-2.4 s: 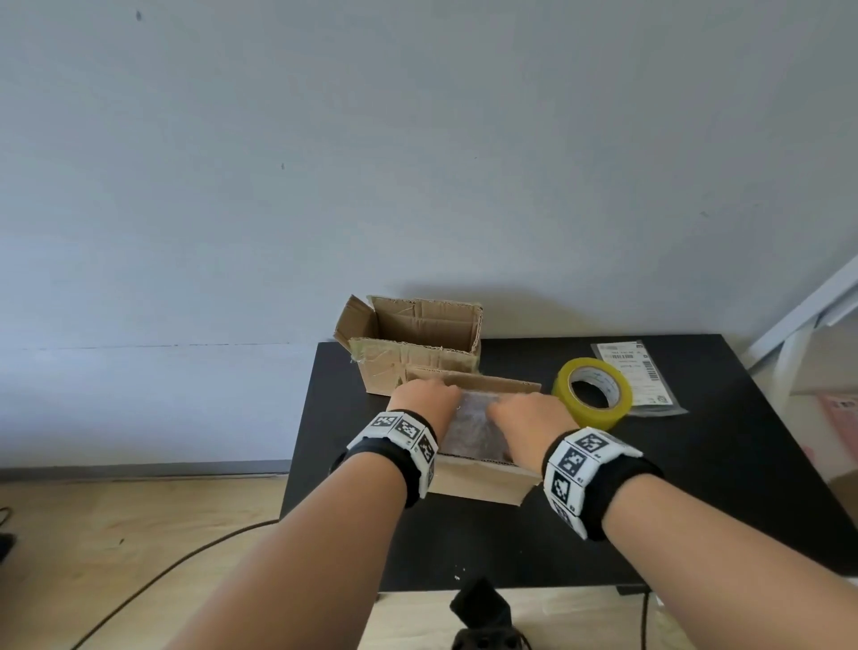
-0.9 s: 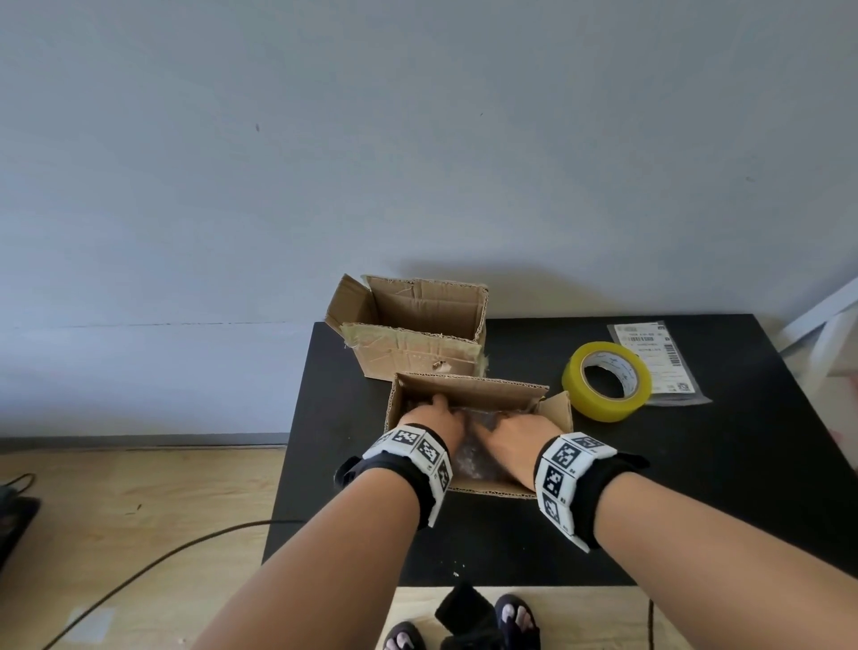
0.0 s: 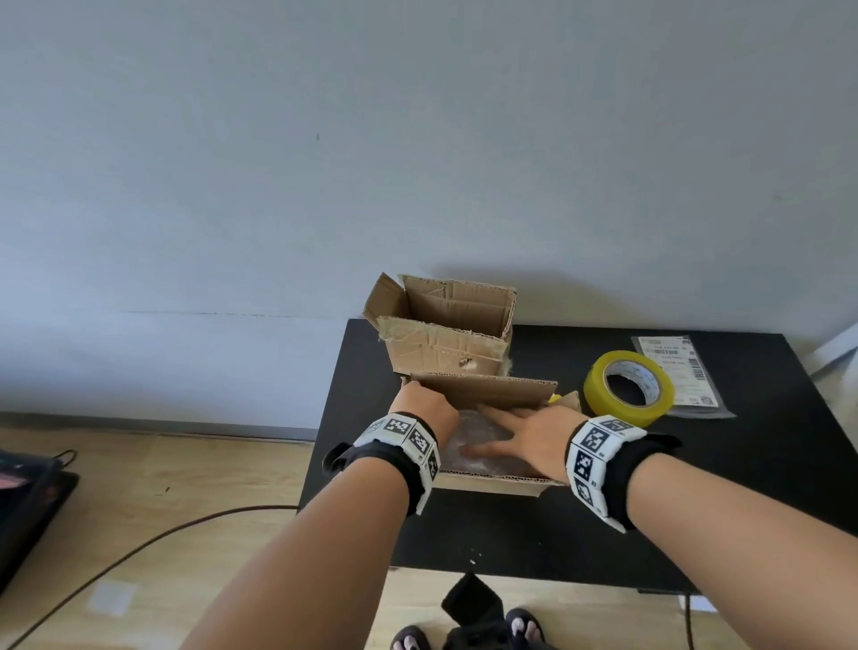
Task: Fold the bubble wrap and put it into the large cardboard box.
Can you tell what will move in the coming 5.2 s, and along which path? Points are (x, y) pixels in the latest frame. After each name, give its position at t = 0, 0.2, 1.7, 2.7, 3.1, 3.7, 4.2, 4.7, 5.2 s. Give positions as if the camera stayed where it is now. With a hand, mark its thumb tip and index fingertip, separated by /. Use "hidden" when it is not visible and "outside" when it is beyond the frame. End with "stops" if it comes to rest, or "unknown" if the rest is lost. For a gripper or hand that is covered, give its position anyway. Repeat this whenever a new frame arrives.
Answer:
clear bubble wrap: (480, 442) (478, 444) (489, 458) (473, 464) stops
left hand: (437, 431)/(432, 426) (443, 435)/(437, 433) (453, 439)/(453, 427) (429, 449)/(436, 398) (449, 446)/(469, 382) (450, 443)/(475, 379) (487, 433)/(471, 390) (461, 423)/(453, 410) (462, 425)/(438, 353)
right hand: (487, 485)/(470, 427) (490, 477)/(463, 436) (509, 443)/(510, 436) (464, 463)/(455, 379) (498, 420)/(491, 386) (540, 394)/(539, 401) (545, 427)/(514, 425) (510, 428)/(521, 425) (549, 414)/(570, 377)

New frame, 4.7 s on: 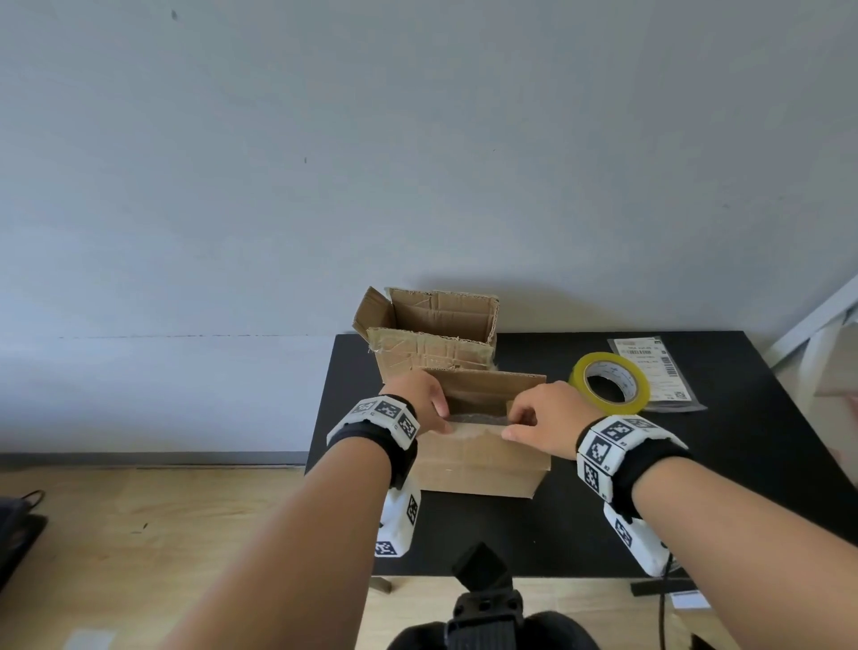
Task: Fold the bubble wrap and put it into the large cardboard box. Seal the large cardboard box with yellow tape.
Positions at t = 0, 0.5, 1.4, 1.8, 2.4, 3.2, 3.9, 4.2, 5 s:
large brown cardboard box: (479, 442) (484, 438) (504, 436) (519, 435) (517, 434) (514, 437) stops
yellow tape roll: (609, 385) (609, 385) (609, 385) (609, 385) (609, 381) (614, 386) (586, 356) (566, 347) (549, 349)
left hand: (452, 426)/(444, 415) (454, 428)/(427, 361) (465, 408)/(466, 400) (513, 426)/(499, 415) (508, 423)/(497, 412) (506, 426)/(492, 414) (527, 341)/(512, 349) (563, 319)/(526, 318) (509, 333)/(512, 319)
right hand: (500, 428)/(509, 425) (535, 413)/(553, 377) (536, 414)/(536, 409) (564, 398)/(558, 401) (598, 404)/(588, 384) (598, 388)/(603, 400) (582, 301)/(594, 342) (572, 294)/(582, 328) (531, 291)/(560, 333)

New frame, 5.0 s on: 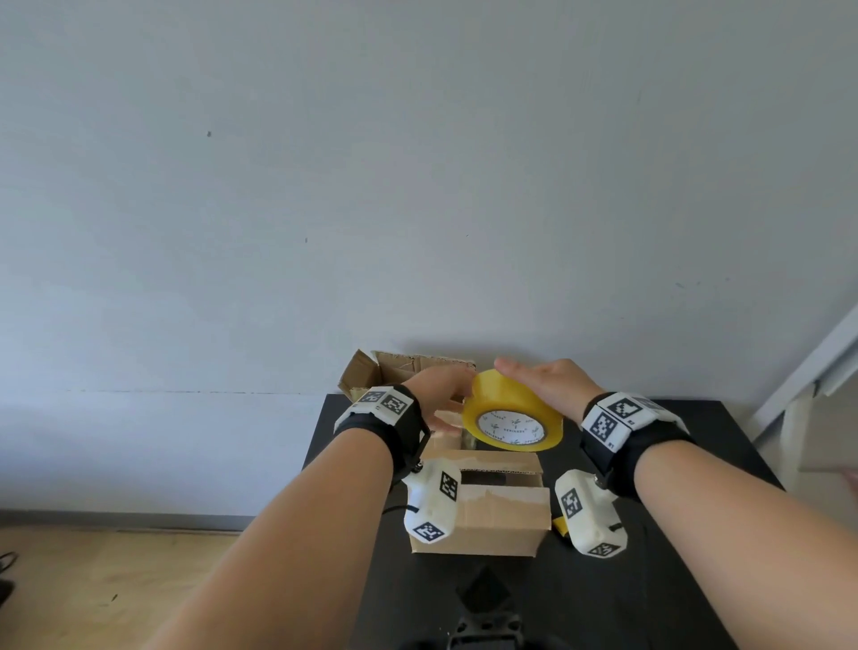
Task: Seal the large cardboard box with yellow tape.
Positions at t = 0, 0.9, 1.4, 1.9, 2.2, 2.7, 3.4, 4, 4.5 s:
yellow tape roll: (512, 411) (506, 407) (505, 410) (499, 421) (495, 425) (499, 427) stops
left hand: (476, 396)/(482, 383) (473, 411)/(489, 368) (472, 412)/(489, 370) (474, 426)/(484, 378) (473, 433)/(483, 386) (470, 433)/(482, 388) (476, 433)/(490, 387) stops
right hand: (488, 357)/(522, 397) (500, 370)/(507, 388) (511, 385)/(511, 392) (488, 410)/(493, 407) (497, 436)/(491, 413) (495, 423)/(490, 410) (510, 410)/(506, 409) (516, 410)/(508, 415) (518, 403)/(507, 410)

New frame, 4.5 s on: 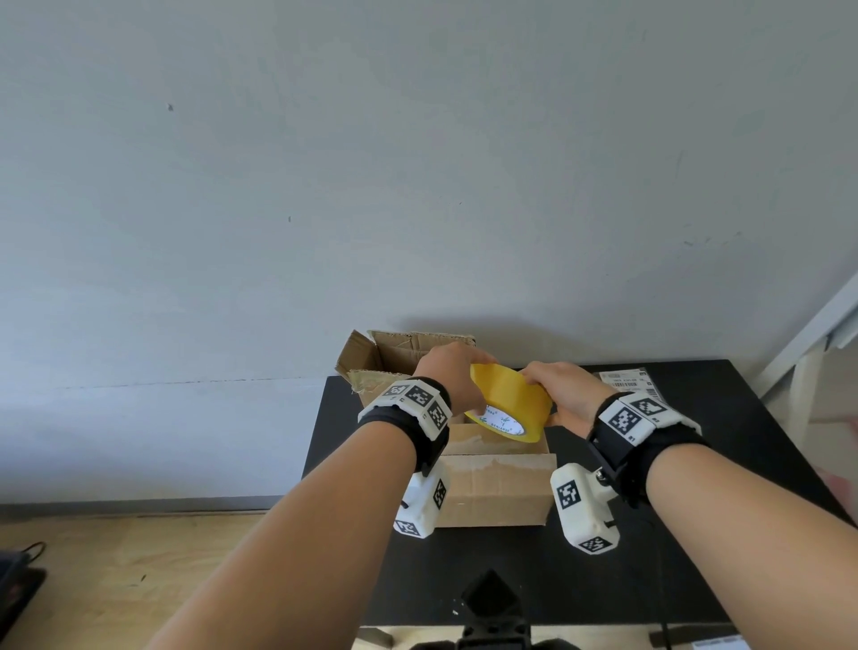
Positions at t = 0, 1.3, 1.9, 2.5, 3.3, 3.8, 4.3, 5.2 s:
yellow tape roll: (509, 403) (512, 406) (515, 405) (512, 406) (515, 405) (511, 405) (498, 385) (476, 396)
left hand: (482, 408)/(494, 360) (482, 409)/(501, 363) (484, 405)/(504, 361) (480, 405)/(501, 362) (482, 403)/(504, 361) (475, 406)/(500, 365) (473, 399)/(474, 362) (459, 371)/(458, 376)
right hand: (521, 377)/(511, 384) (520, 387)/(517, 390) (529, 383)/(515, 387) (520, 387)/(511, 386) (518, 384)/(515, 383) (522, 385)/(508, 386) (523, 403)/(513, 363) (514, 385)/(485, 355)

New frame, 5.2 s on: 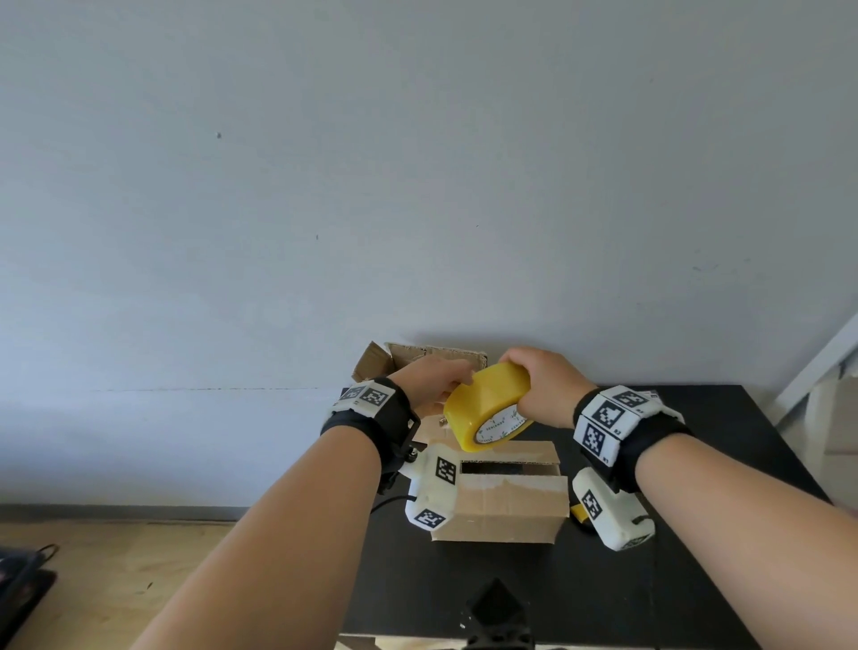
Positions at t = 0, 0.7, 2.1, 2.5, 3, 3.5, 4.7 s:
yellow tape roll: (488, 407) (496, 411) (508, 387) (509, 396) (502, 395) (501, 395) (492, 375)
left hand: (473, 383)/(472, 388) (498, 373)/(489, 389) (458, 361)/(461, 366) (468, 363)/(464, 370) (462, 371)/(461, 375) (461, 375)/(461, 380) (472, 359)/(476, 359)
right hand: (525, 398)/(497, 369) (533, 405)/(505, 376) (484, 388)/(502, 360) (486, 401)/(501, 372) (485, 404)/(496, 368) (485, 403)/(497, 367) (489, 387)/(500, 361)

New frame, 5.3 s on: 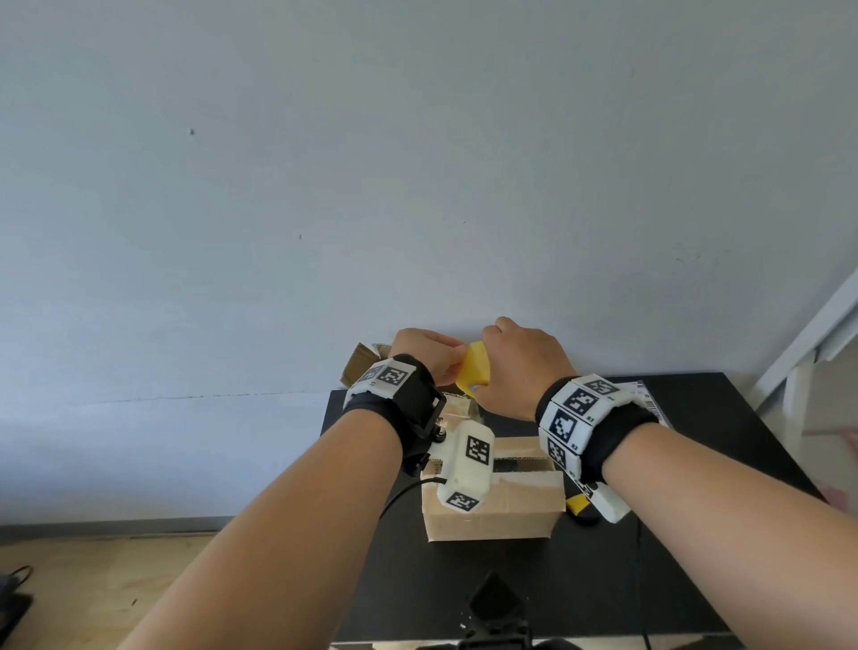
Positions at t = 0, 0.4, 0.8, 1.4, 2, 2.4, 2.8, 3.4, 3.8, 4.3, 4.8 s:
yellow tape roll: (479, 370) (478, 371) (482, 378) (484, 381) (490, 378) (487, 367) (501, 372) (509, 367) (505, 372) (502, 366) (506, 362)
left hand: (465, 354)/(467, 354) (464, 351)/(471, 350) (461, 349)/(462, 352) (456, 365)/(452, 367) (457, 349)/(457, 357) (467, 376)/(461, 336) (472, 372)/(485, 336) (484, 370)/(494, 336) (475, 370)/(487, 342) (475, 365)/(485, 336) (479, 358)/(490, 332)
right hand: (475, 377)/(491, 356) (469, 379)/(489, 356) (473, 385)/(490, 361) (471, 395)/(484, 361) (471, 382)/(492, 350) (482, 358)/(492, 347) (505, 347)/(501, 355) (519, 351)/(523, 349) (505, 351)/(499, 355) (508, 342)/(495, 350) (518, 347)/(493, 347)

